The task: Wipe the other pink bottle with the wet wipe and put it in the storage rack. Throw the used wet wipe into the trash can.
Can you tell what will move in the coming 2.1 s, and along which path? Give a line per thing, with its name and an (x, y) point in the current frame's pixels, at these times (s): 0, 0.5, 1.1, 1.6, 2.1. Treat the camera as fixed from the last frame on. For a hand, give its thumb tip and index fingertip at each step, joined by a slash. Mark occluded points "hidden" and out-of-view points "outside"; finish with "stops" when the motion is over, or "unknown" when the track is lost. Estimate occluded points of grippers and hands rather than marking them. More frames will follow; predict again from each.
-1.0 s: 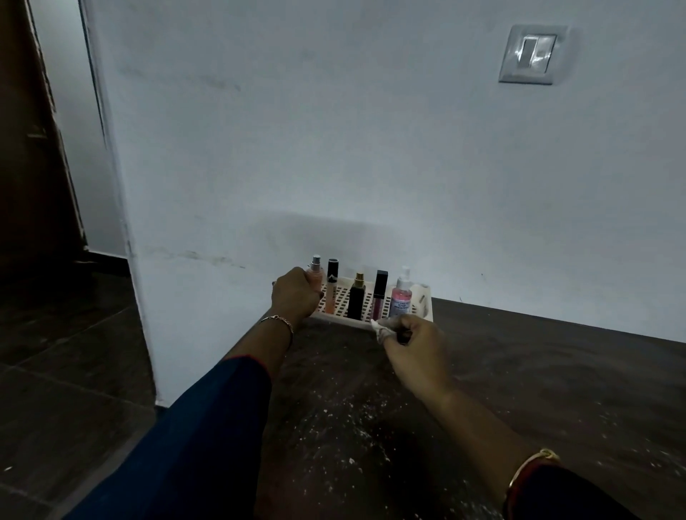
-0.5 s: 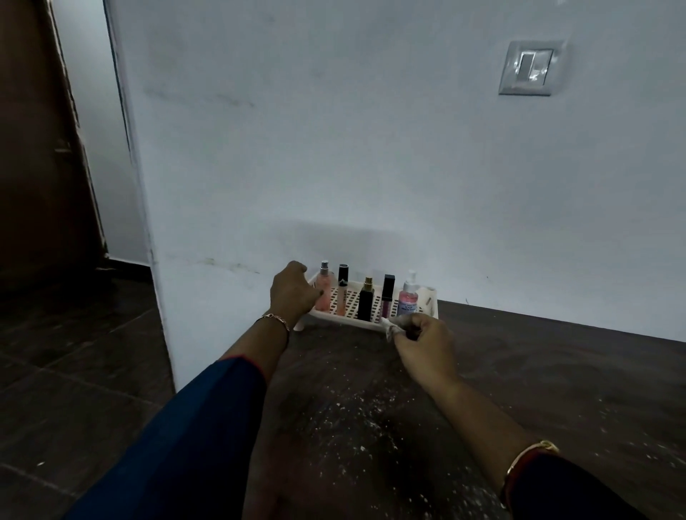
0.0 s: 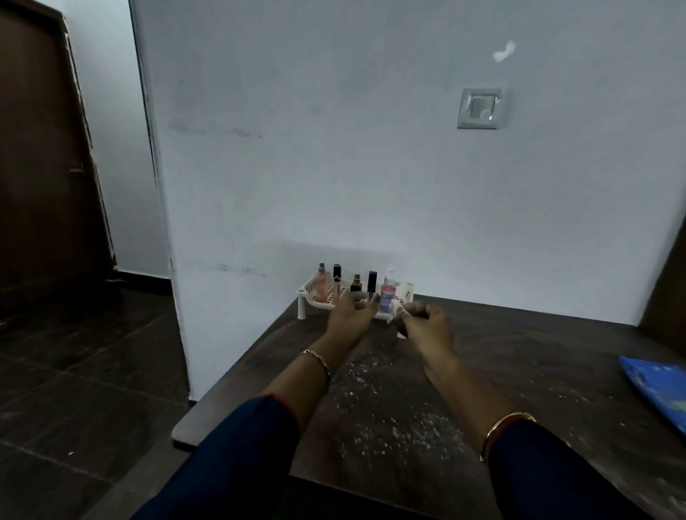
crumpled white wet wipe: (399, 311) (505, 344) (654, 413) outside outside
left hand: (381, 299)/(370, 300) (498, 345)/(492, 344) (646, 409)/(642, 399) outside outside
right hand: (396, 311)/(399, 312) (515, 340)/(518, 352) (644, 410)/(648, 413) outside outside

